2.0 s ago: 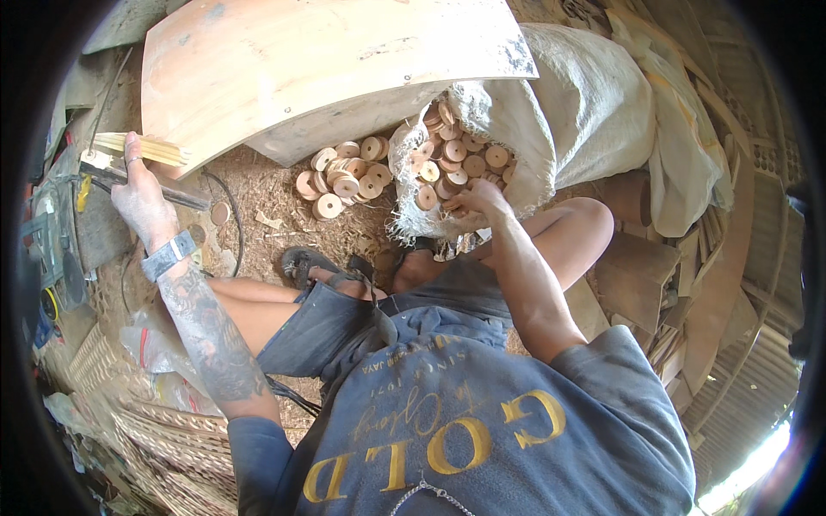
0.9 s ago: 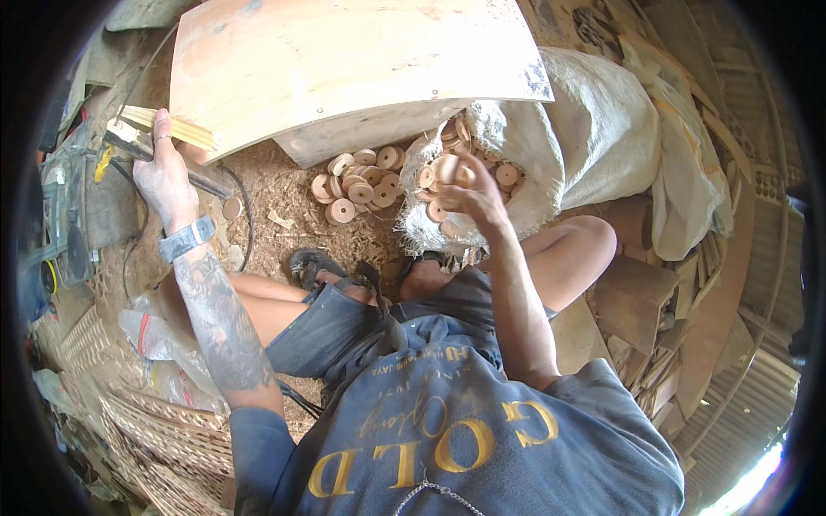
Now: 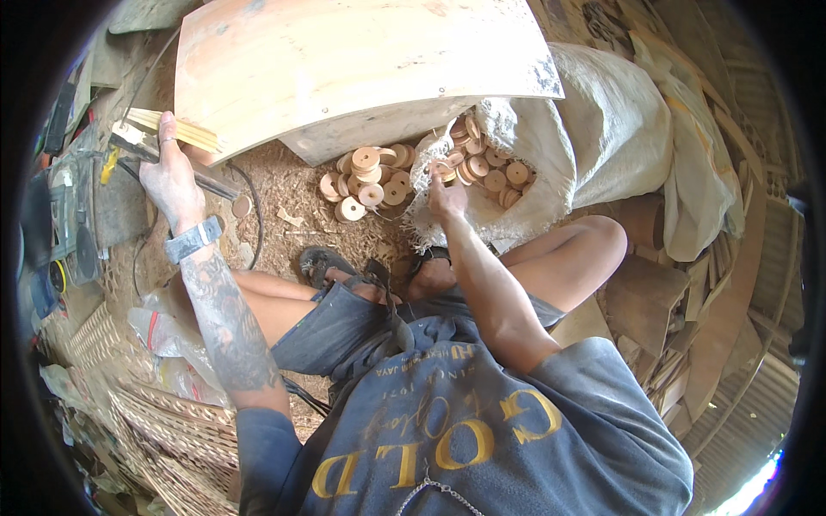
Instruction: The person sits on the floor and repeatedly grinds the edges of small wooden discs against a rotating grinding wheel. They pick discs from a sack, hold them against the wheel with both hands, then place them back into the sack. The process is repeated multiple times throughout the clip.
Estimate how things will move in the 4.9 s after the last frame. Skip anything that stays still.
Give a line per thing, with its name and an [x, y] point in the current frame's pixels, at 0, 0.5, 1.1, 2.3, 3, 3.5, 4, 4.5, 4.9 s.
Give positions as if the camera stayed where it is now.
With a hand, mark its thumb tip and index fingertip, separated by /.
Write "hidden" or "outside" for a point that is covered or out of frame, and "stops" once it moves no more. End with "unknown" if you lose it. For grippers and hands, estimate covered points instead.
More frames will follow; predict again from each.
handful of wooden discs: [443, 173] [430, 191] [437, 174] [387, 193] hidden hidden hidden hidden hidden
handful of wooden discs: hidden hidden hidden hidden hidden [472, 169] [468, 165] [446, 179] hidden
right hand: [430, 175]/[452, 175] [422, 201]/[442, 171] [418, 187]/[446, 153] [413, 164]/[397, 156] [464, 203]/[481, 206] [470, 163]/[479, 174] [454, 168]/[471, 167] [435, 194]/[456, 170] [461, 169]/[466, 164]

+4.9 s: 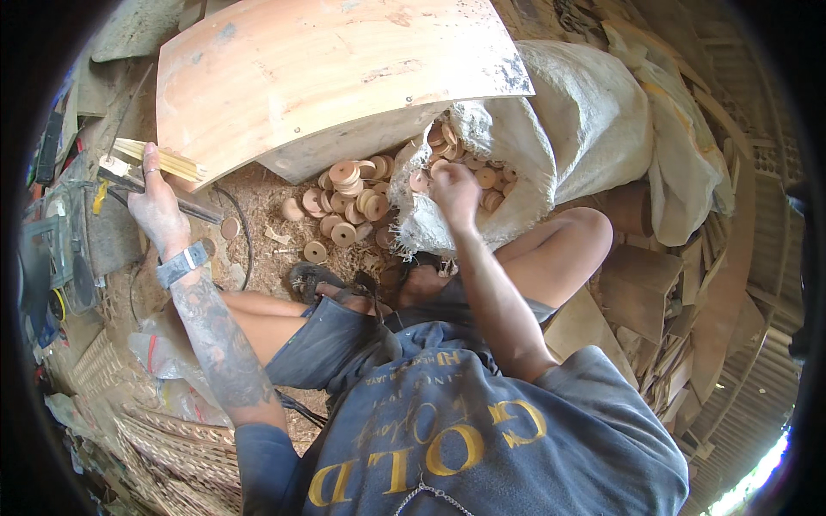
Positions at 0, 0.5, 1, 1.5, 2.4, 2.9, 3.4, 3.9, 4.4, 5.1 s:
handful of wooden discs: hidden hidden [497, 195] [453, 197] [346, 225] [362, 211] hidden hidden hidden hidden
handful of wooden discs: hidden hidden hidden hidden hidden hidden [444, 193] [468, 182] [484, 195] [486, 200]
right hand: [440, 175]/[445, 169] [472, 203]/[505, 200] [482, 194]/[508, 186] [450, 201]/[461, 191] [358, 253]/[350, 208] [371, 230]/[375, 195] [440, 198]/[449, 185] [466, 183]/[476, 173] [494, 192]/[511, 187] [483, 193]/[513, 188]

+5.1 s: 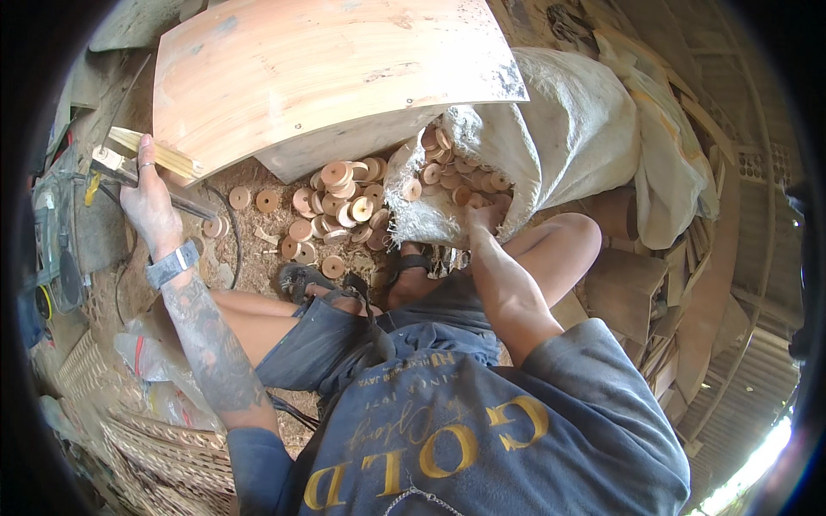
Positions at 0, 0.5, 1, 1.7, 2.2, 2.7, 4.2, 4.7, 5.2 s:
wooden hand jig with yellow-handled metal rod: [137, 166] [140, 165] [147, 162] [150, 159] [150, 155] [149, 156] [150, 151] [156, 150] [157, 149]
stack of wooden discs: hidden hidden hidden hidden hidden hidden [364, 208] [356, 213] [332, 258]
handful of wooden discs: [475, 203] [408, 198] [325, 209] [316, 219] hidden hidden hidden hidden hidden
left hand: [148, 136]/[148, 147] [150, 135]/[154, 147] [150, 132]/[161, 140] [152, 129]/[167, 140] [153, 128]/[167, 142] [152, 127]/[167, 139] [155, 125]/[166, 136] [151, 129]/[159, 142] [152, 128]/[163, 136]
right hand: [472, 196]/[501, 192] [399, 213]/[420, 172] [341, 220]/[332, 191] [328, 202]/[330, 186] [336, 213]/[338, 194] [352, 169]/[353, 159] [366, 224]/[361, 196] [362, 229]/[352, 202] [338, 274]/[324, 266]

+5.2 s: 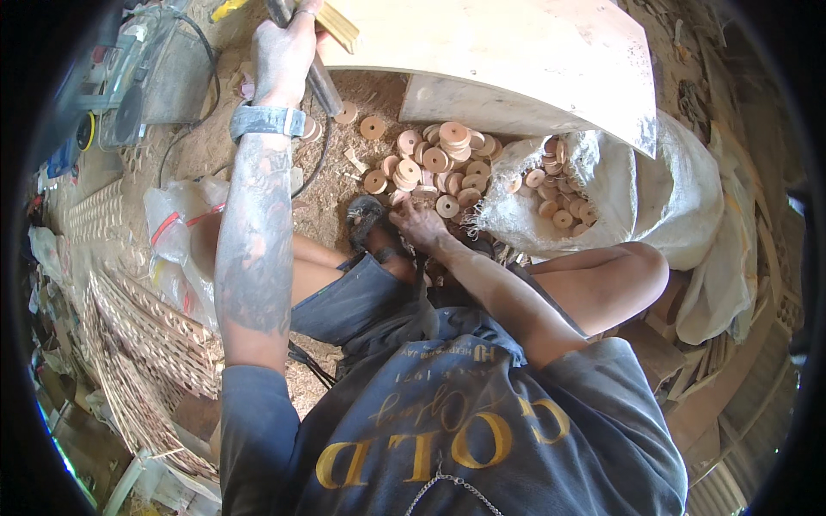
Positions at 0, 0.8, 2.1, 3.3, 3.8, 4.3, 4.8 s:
wooden hand jig with yellow-handled metal rod: [301, 19] [296, 18] [299, 19] [308, 16] [330, 33] [349, 88] [362, 89]
stack of wooden discs: [405, 212] [598, 60] [445, 134] [498, 106] [602, 66] [594, 54] [548, 67]
left hand: outside/[310, 12] outside/[316, 18] outside/[319, 15] [326, 1]/[322, 25] [353, 25]/[351, 36] [379, 80]/[377, 88] [380, 93]/[380, 107]
right hand: [404, 229]/[393, 215] [598, 38]/[614, 27] [434, 136]/[456, 132] [481, 130]/[513, 83] [591, 65]/[604, 50] [583, 60]/[595, 34] [529, 97]/[592, 43]

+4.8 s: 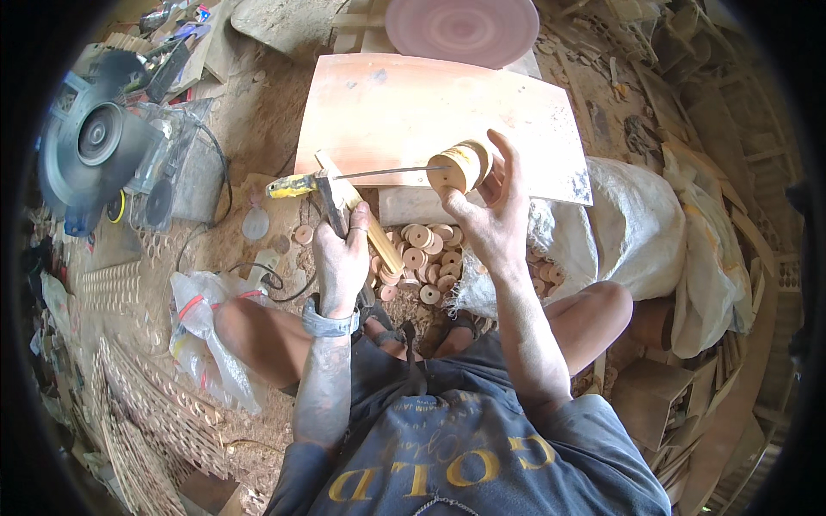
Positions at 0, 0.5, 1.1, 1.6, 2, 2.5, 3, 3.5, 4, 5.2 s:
wooden hand jig with yellow-handled metal rod: [345, 204] [346, 208] [349, 214] [354, 215] [371, 223] [382, 203] [256, 264] [269, 275] [275, 270] [280, 271]
stack of wooden discs: [461, 166] [467, 169] [434, 167] [439, 169] [373, 186] [363, 167] [222, 228] [238, 244] [248, 240] [257, 237]
stack of wooden discs: hidden hidden hidden hidden hidden hidden hidden [431, 280] [422, 239] [408, 253]
left hand: [357, 206]/[359, 216] [362, 212]/[357, 218] [365, 212]/[360, 212] [374, 216]/[371, 228] [385, 213]/[387, 220] [394, 198]/[396, 214] [256, 241]/[262, 237] [268, 259]/[275, 257] [276, 258]/[282, 256] [286, 257]/[291, 255]
right hand: [450, 192]/[492, 135] [453, 191]/[499, 151] [456, 169]/[463, 150] [465, 174]/[470, 147] [400, 211]/[431, 166] [419, 225]/[428, 182] [434, 300]/[431, 288] [425, 285]/[426, 268] [423, 241]/[421, 227] [408, 265]/[401, 252]

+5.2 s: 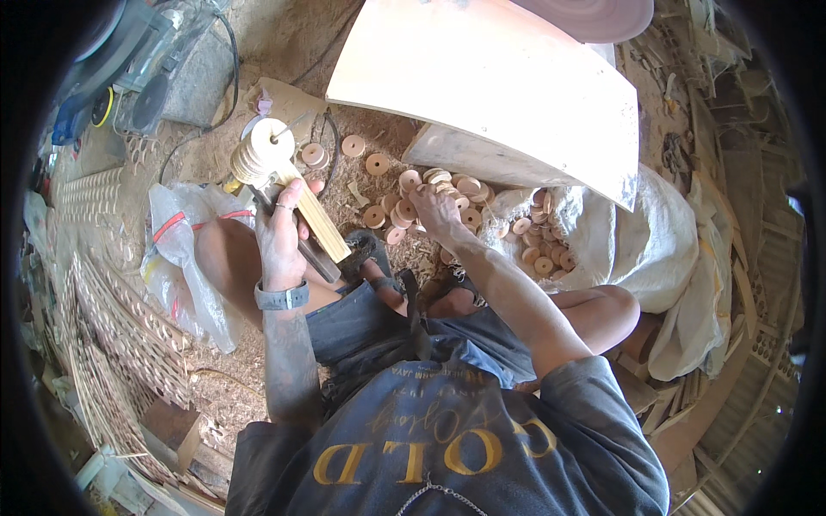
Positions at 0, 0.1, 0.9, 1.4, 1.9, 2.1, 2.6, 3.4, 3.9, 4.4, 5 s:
wooden hand jig with yellow-handled metal rod: [284, 196] [285, 197] [294, 198] [302, 190] [325, 192] [342, 181] [359, 167] [374, 183] [384, 172] [379, 193] [369, 204]
stack of wooden discs: [263, 151] [263, 153] [274, 152] [286, 147] [317, 141] [340, 127] [372, 119] [366, 135] [364, 122] [375, 146] [359, 157]
stack of wooden discs: [423, 197] [429, 196] [565, 106] [529, 94] [536, 82] [531, 89] [507, 106] [457, 127] [417, 108] [433, 146] [407, 152]
left hand: [295, 181]/[301, 178] [294, 183]/[300, 180] [302, 182]/[304, 173] [311, 180]/[315, 176] [337, 179]/[350, 184] [357, 169]/[372, 177] [378, 157]/[373, 154] [389, 175]/[396, 180] [403, 167]/[412, 174] [394, 184]/[401, 194] [380, 194]/[387, 193]
right hand: [421, 210]/[417, 194] [424, 213]/[422, 196] [549, 116]/[562, 88] [522, 94]/[538, 75] [525, 88]/[537, 61] [517, 104]/[546, 61] [473, 133]/[561, 87] [464, 164]/[526, 92] [475, 176]/[492, 140] [481, 139]/[479, 160] [416, 234]/[420, 209]

